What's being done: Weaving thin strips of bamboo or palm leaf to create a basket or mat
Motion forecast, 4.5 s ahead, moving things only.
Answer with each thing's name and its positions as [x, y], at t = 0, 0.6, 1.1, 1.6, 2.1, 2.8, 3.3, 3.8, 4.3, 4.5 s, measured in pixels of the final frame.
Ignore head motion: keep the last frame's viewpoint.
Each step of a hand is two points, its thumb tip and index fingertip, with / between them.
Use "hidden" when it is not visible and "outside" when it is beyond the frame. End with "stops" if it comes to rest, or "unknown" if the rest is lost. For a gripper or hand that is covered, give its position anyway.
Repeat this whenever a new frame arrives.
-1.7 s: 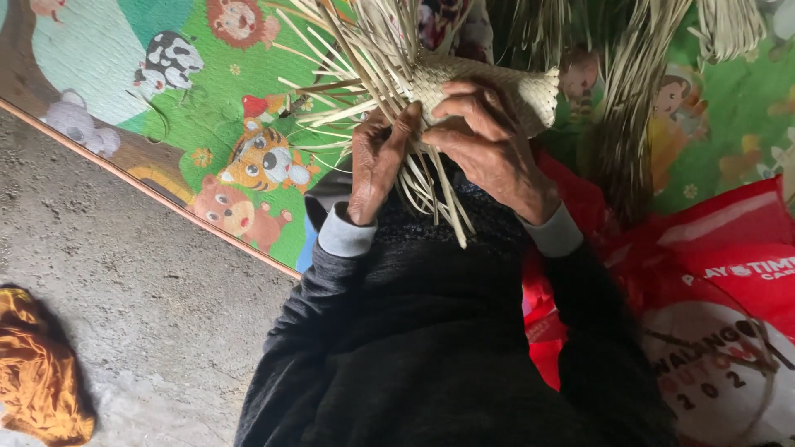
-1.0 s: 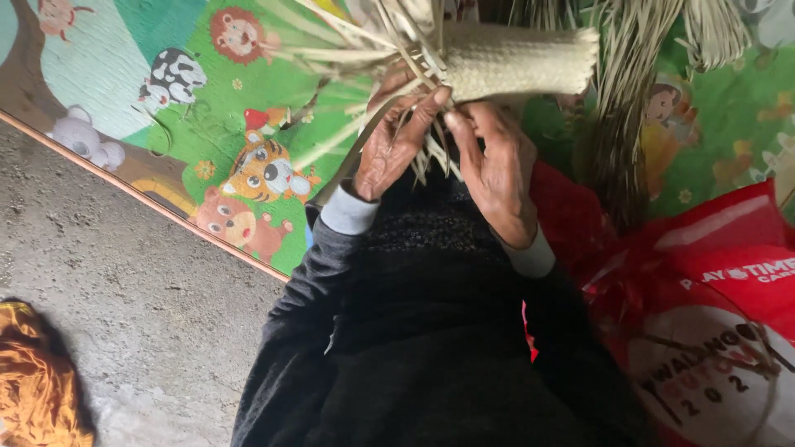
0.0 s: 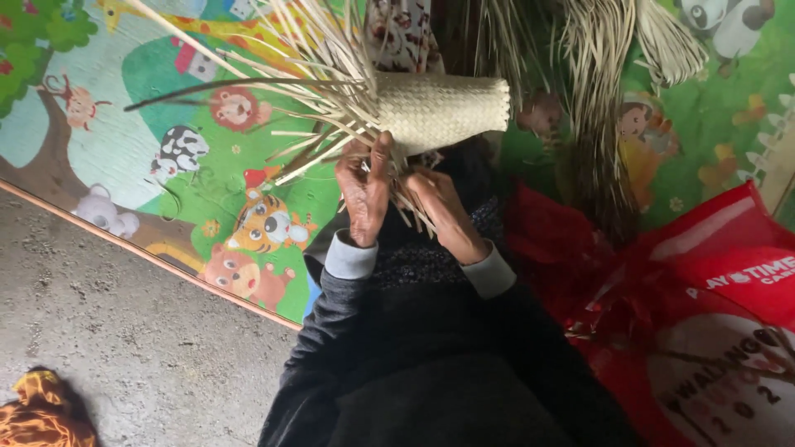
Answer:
left hand: [387, 137]/[391, 156] [371, 120]/[378, 143] [385, 131]/[388, 146] [378, 130]/[370, 126] [379, 152]/[358, 151] [382, 127]/[382, 131] [397, 122]/[408, 123] [404, 124]/[405, 116] [386, 150]/[394, 146] [387, 145]/[394, 141]
right hand: [406, 184]/[398, 189] [417, 276]/[417, 283] [387, 130]/[376, 121] [380, 129]/[369, 123] [373, 145]/[371, 149] [357, 206]/[350, 206] [415, 152]/[400, 131] [423, 142]/[396, 125] [424, 137]/[397, 123] [415, 129]/[396, 125]

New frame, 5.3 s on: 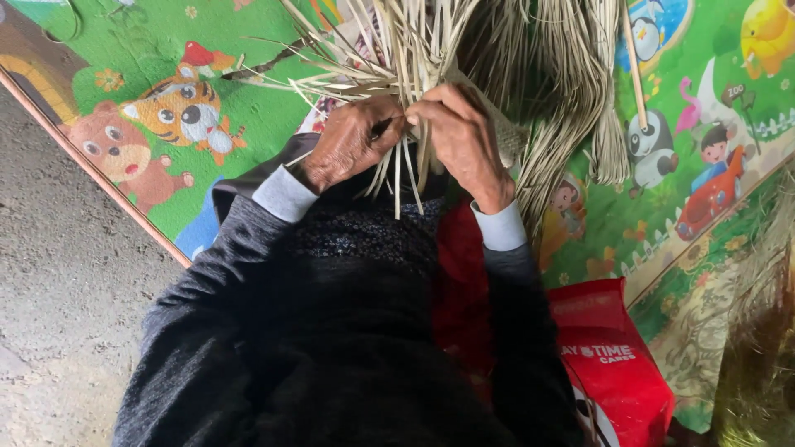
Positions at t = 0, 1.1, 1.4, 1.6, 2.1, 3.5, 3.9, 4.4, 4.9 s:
left hand: [397, 125]/[395, 127] [410, 119]/[426, 117] [417, 116]/[425, 120] [419, 121]/[423, 125] [419, 120]/[425, 115] [428, 123]/[429, 119] [419, 125]/[423, 109] [424, 123]/[422, 113] [430, 112]/[422, 132]
right hand: [420, 110]/[412, 110] [429, 117]/[420, 120] [439, 114]/[422, 116] [435, 104]/[425, 96] [428, 127]/[423, 121] [441, 107]/[439, 96] [439, 113]/[434, 90] [433, 116]/[436, 95] [436, 144]/[432, 138]

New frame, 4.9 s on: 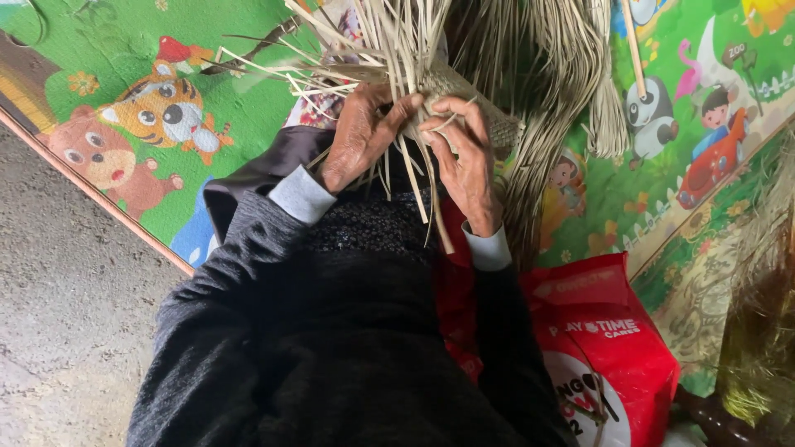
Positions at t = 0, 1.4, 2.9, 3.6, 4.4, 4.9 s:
left hand: [417, 101]/[410, 122] [416, 111]/[407, 95] [390, 118]/[396, 124] [397, 123]/[409, 114] [402, 112]/[401, 103] [403, 115]/[412, 111]
right hand: [425, 134]/[421, 128] [414, 118]/[417, 116] [416, 110]/[420, 75] [408, 106]/[411, 92] [415, 113]/[415, 110] [417, 114]/[407, 115]

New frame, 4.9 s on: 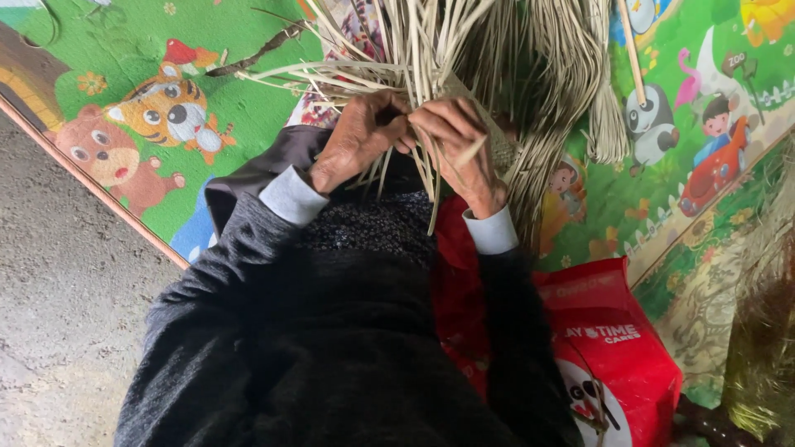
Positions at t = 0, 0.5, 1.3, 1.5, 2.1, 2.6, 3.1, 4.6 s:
partly woven palm-leaf basket: [447, 106] [445, 112] [442, 120] stops
left hand: [405, 121]/[414, 117] [410, 119]/[416, 123] [413, 120]/[413, 121] [411, 127]/[420, 114] [414, 133]/[413, 130] [406, 131]/[400, 130] [409, 117]/[396, 136] [399, 129]/[391, 122]
right hand: [419, 120]/[409, 120] [418, 111]/[416, 113] [422, 105]/[438, 99] [422, 113]/[425, 107] [421, 107]/[415, 105] [420, 115]/[420, 106] [416, 155]/[406, 158] [426, 150]/[422, 118]

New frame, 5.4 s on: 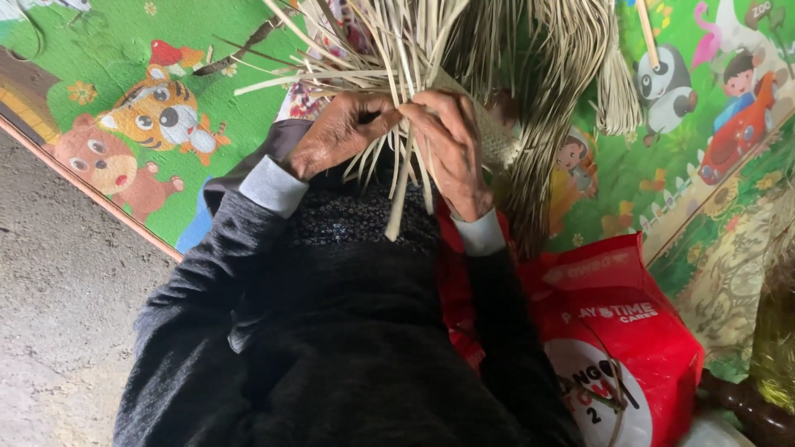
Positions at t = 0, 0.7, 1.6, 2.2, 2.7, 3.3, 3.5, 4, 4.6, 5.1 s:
partly woven palm-leaf basket: [437, 106] [431, 114] [438, 118] [435, 116] [434, 120] stops
left hand: [394, 120]/[388, 131] [381, 120]/[405, 114] [382, 130]/[392, 128] [398, 127]/[401, 130] [397, 135]/[396, 125] [390, 128]/[399, 121] [403, 135]/[407, 130] [397, 127]/[397, 134] [400, 122]/[395, 135] [410, 136]/[398, 144]
right hand: [408, 120]/[399, 104] [402, 113]/[406, 108] [402, 127]/[387, 124] [411, 126]/[392, 116] [409, 130]/[399, 116] [407, 137]/[393, 129] [405, 122]/[401, 112] [405, 137]/[403, 126] [405, 152]/[393, 147] [409, 124]/[404, 117]

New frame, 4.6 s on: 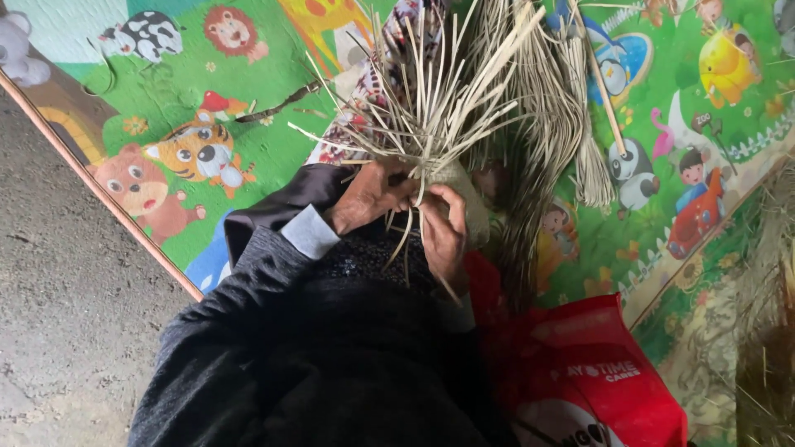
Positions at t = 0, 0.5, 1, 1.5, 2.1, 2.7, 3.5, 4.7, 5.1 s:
partly woven palm-leaf basket: [445, 184] [445, 182] [442, 179] [442, 181] [445, 180] [444, 186] [432, 134] [432, 126] [437, 123]
left hand: [419, 179]/[413, 189] [426, 192]/[414, 197] [419, 193]/[412, 186] [412, 193]/[412, 192] [418, 188]/[410, 197] [425, 205]/[419, 205] [401, 136]/[393, 149] [397, 135]/[386, 129] [410, 125]/[393, 140]
right hand: [420, 205]/[410, 199] [426, 181]/[422, 175] [420, 183]/[422, 180] [425, 167]/[422, 171] [432, 200]/[422, 192] [426, 170]/[424, 167] [392, 206]/[389, 197] [405, 156]/[405, 149] [426, 152]/[424, 127]

